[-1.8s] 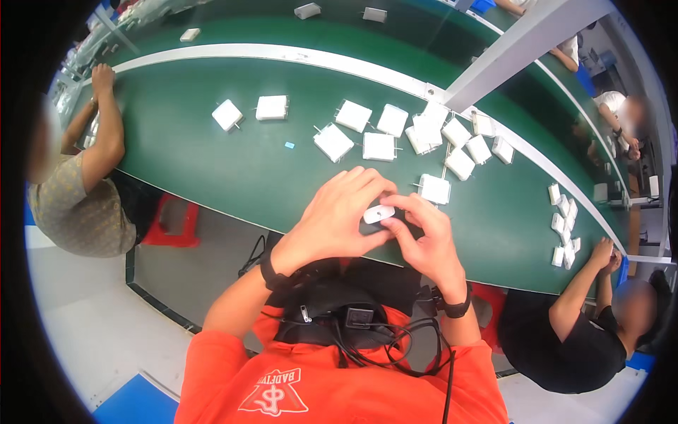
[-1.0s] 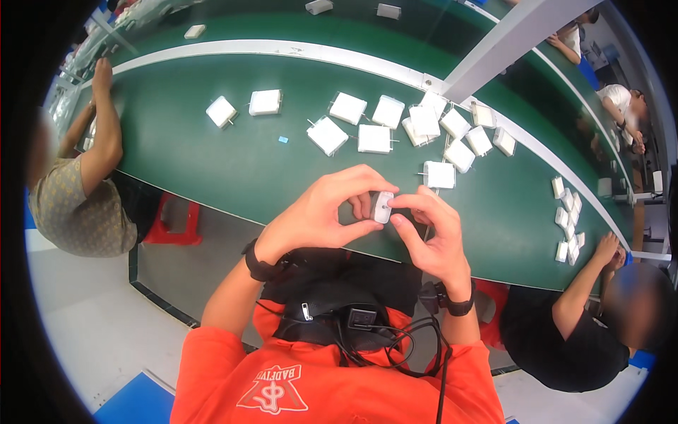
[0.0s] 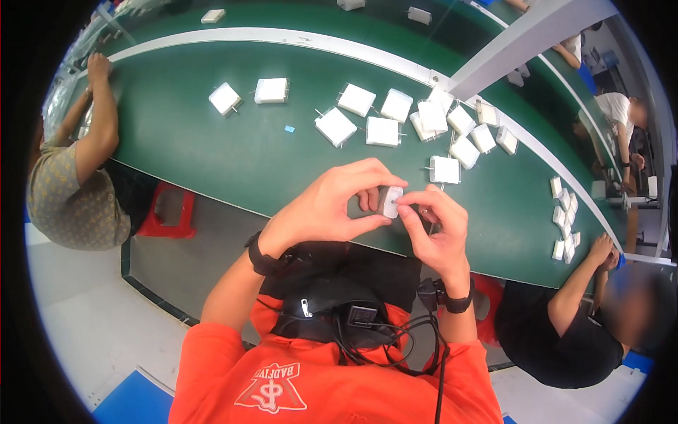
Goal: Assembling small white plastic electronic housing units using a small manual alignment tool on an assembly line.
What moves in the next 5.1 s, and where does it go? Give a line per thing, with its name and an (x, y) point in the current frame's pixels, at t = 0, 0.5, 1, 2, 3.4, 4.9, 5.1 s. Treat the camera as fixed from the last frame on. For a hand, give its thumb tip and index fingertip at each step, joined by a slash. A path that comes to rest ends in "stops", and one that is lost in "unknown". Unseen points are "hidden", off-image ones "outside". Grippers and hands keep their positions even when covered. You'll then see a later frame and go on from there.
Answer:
thin metal alignment tool: hidden hidden (418, 202) (435, 205) hidden hidden hidden
left hand: (381, 221)/(405, 188) (381, 224)/(395, 195) (377, 224)/(397, 191) (382, 224)/(403, 191) (383, 230)/(397, 199) (387, 228)/(402, 192) (389, 225)/(406, 190)
right hand: (399, 209)/(400, 199) (399, 191)/(396, 184) (402, 204)/(401, 194) (401, 212)/(406, 203) (401, 199)/(399, 193) (403, 204)/(409, 195) (413, 201)/(415, 196)

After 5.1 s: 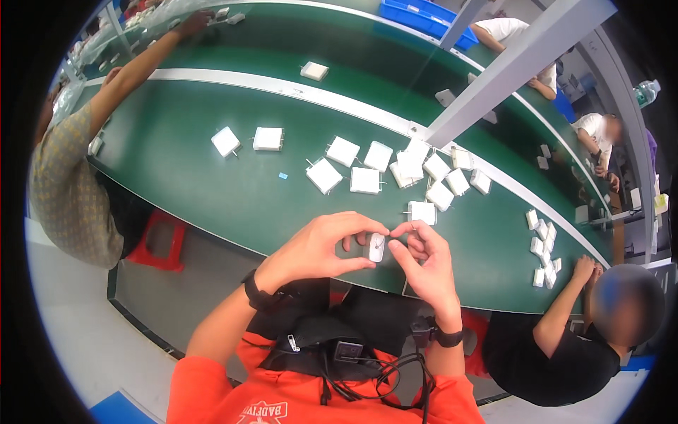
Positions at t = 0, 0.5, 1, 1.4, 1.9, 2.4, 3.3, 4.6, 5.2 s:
thin metal alignment tool: hidden hidden (428, 240) (418, 240) (419, 235) (405, 219) (419, 232) stops
right hand: (392, 243)/(394, 239) (428, 228)/(411, 224) (410, 234)/(401, 237) (408, 235)/(401, 240) (402, 229)/(399, 233) (393, 220)/(390, 227) (408, 229)/(399, 233) (398, 229)/(397, 237) (407, 228)/(400, 234)

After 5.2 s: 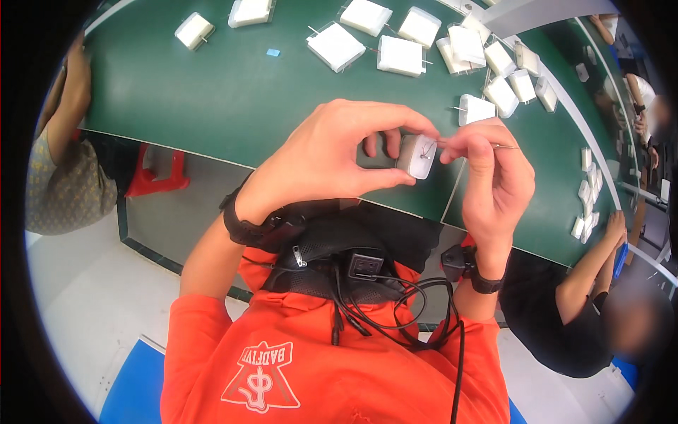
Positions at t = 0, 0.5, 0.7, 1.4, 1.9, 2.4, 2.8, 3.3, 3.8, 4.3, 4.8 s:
thin metal alignment tool: (479, 145) (476, 155) (472, 153) (493, 154) (465, 150) (441, 153) (460, 144) (481, 133) (485, 144) (472, 154) (467, 155)
left hand: (402, 176)/(433, 136) (403, 176)/(431, 136) (403, 176)/(430, 137) (401, 181)/(430, 142) (398, 180)/(420, 142) (391, 182)/(415, 145) (392, 177)/(420, 140) (394, 178)/(431, 143) (389, 179)/(424, 143) (395, 180)/(423, 142) (399, 184)/(428, 146)
right hand: (465, 133)/(453, 139) (460, 144)/(447, 149) (466, 148)/(446, 147) (507, 144)/(478, 148) (434, 160)/(439, 148) (429, 154)/(435, 151) (432, 148)/(434, 147) (463, 135)/(462, 129) (475, 144)/(462, 139) (466, 149)/(459, 144) (465, 149)/(455, 149)

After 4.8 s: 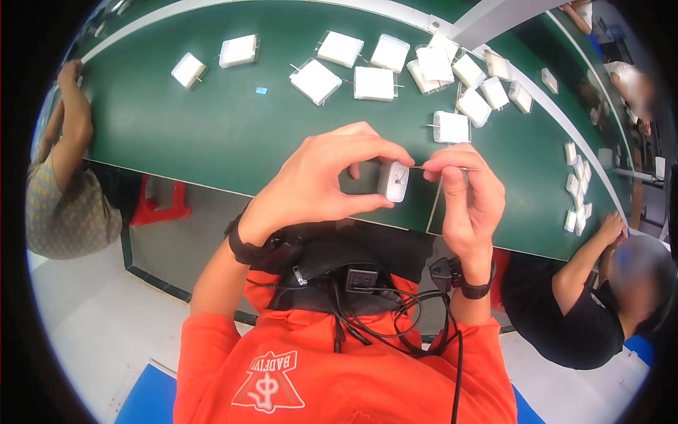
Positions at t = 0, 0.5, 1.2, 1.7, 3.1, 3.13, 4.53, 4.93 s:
thin metal alignment tool: (441, 167) (437, 168) (448, 138) (440, 160) (438, 160) (438, 160) (433, 168) (436, 168)
left hand: (383, 201)/(405, 163) (382, 200)/(404, 162) (382, 200)/(404, 160) (383, 199)/(397, 160) (384, 200)/(393, 155) (384, 200)/(394, 154) (383, 201)/(399, 165) (384, 201)/(400, 165)
right hand: (438, 163)/(429, 164) (430, 163)/(430, 165) (435, 132)/(428, 141) (417, 165)/(416, 163) (409, 171)/(412, 163) (408, 170)/(412, 163) (423, 166)/(424, 168) (421, 165)/(423, 167)

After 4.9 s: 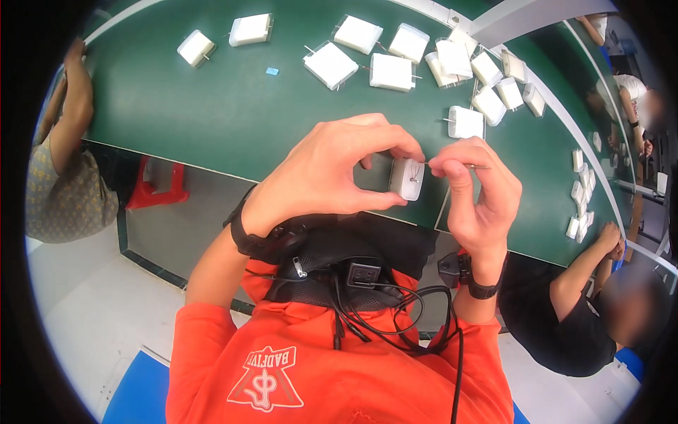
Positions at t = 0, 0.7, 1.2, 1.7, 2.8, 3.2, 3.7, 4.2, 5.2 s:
white plastic charger housing: (408, 178) (407, 170) (410, 173) (409, 173) (408, 173) (409, 178) (390, 170) outside outside
thin metal alignment tool: (451, 164) (440, 140) (449, 156) (456, 156) (446, 154) (477, 128) (497, 175) (470, 173) (454, 175)
left hand: (394, 195)/(413, 159) (395, 191)/(414, 150) (396, 189)/(413, 152) (395, 189)/(412, 151) (395, 192)/(411, 150) (391, 190)/(413, 156) (377, 192)/(403, 145) outside outside
right hand: (437, 160)/(439, 162) (437, 129)/(430, 140) (446, 146)/(436, 155) (445, 146)/(436, 154) (426, 149)/(425, 157) (470, 113)/(453, 131) (505, 162)/(487, 172) (469, 164)/(462, 172) (450, 165)/(448, 173)

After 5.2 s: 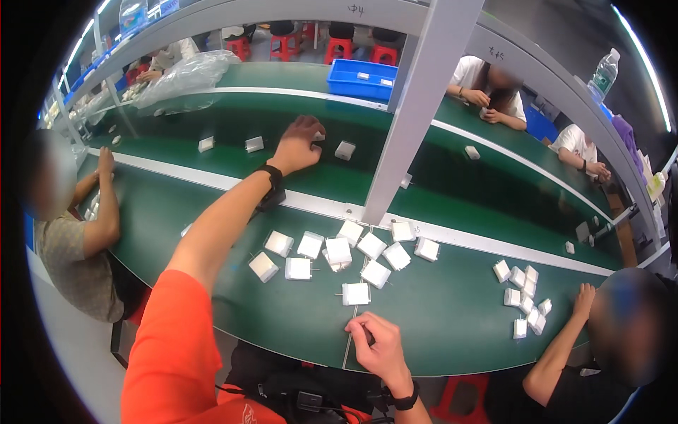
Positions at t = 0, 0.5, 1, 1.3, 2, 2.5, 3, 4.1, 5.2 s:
white plastic charger housing: (318, 136) (332, 134) (332, 195) (290, 310) (298, 340) (296, 331) (295, 331) (297, 333) (301, 334)
thin metal alignment tool: (358, 329) (360, 320) (365, 322) (369, 319) (333, 333) (346, 329) (338, 332) (345, 339) (345, 341)
left hand: (316, 149)/(323, 137) (336, 147)/(326, 141) (338, 212)/(340, 186) (297, 328)/(299, 297) (316, 354)/(318, 322) (316, 346)/(315, 317) stops
right hand: (352, 322)/(353, 328) (355, 318)/(353, 323) (363, 318)/(359, 324) (364, 316)/(362, 323) (331, 331)/(323, 339) (325, 335)/(328, 327) (320, 333)/(321, 329) (327, 339)/(322, 330) (327, 344)/(320, 338)

